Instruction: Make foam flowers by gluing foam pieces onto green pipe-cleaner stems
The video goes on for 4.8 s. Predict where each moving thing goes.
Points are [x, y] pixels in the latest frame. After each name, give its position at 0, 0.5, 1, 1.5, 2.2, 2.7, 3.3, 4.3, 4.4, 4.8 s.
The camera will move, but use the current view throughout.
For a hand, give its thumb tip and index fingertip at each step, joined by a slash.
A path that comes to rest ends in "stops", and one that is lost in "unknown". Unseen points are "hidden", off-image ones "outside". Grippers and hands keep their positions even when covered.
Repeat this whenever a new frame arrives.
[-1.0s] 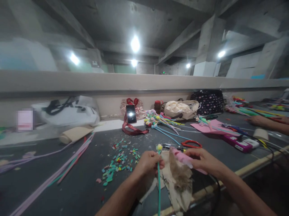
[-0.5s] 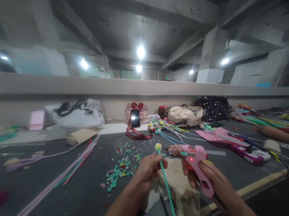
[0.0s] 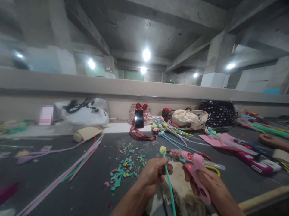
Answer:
pink hot glue gun: [193, 164] [191, 164] [190, 165] [196, 167] [184, 187] stops
green pipe-cleaner stem with yellow foam bud: [169, 180] [169, 180] [169, 180] [168, 179] [171, 187] [169, 188] [163, 198] [163, 198] [162, 197] [165, 186]
left hand: [168, 158]/[169, 163] [168, 159]/[170, 164] [168, 159]/[169, 164] [167, 159]/[169, 164] [178, 168]/[178, 182] [178, 173]/[179, 184] [180, 184]/[178, 194] [180, 185]/[178, 194] [180, 184]/[178, 194] [178, 169]/[176, 180]
right hand: [195, 171]/[188, 182] [192, 170]/[188, 181] [191, 171]/[189, 184] [197, 174]/[192, 185] [186, 174]/[183, 174] [187, 175]/[186, 178] [186, 172]/[188, 178] [184, 172]/[183, 180] [187, 172]/[181, 175] [190, 166]/[185, 154]

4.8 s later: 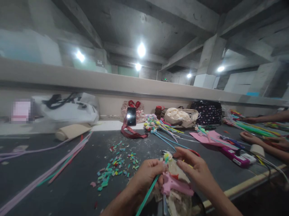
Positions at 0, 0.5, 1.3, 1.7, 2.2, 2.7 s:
green pipe-cleaner stem with yellow foam bud: [154, 183] [156, 185] [155, 174] [156, 169] [159, 168] [156, 167]
left hand: [168, 165]/[165, 177] [167, 164]/[166, 175] [163, 157]/[164, 166] [159, 154]/[162, 159] [157, 155]/[157, 158] [155, 151]/[156, 156]
right hand: [179, 162]/[175, 151] [169, 164]/[169, 148] [177, 155]/[175, 152] [155, 166]/[154, 172] [155, 161]/[157, 171] [152, 167]/[155, 178]

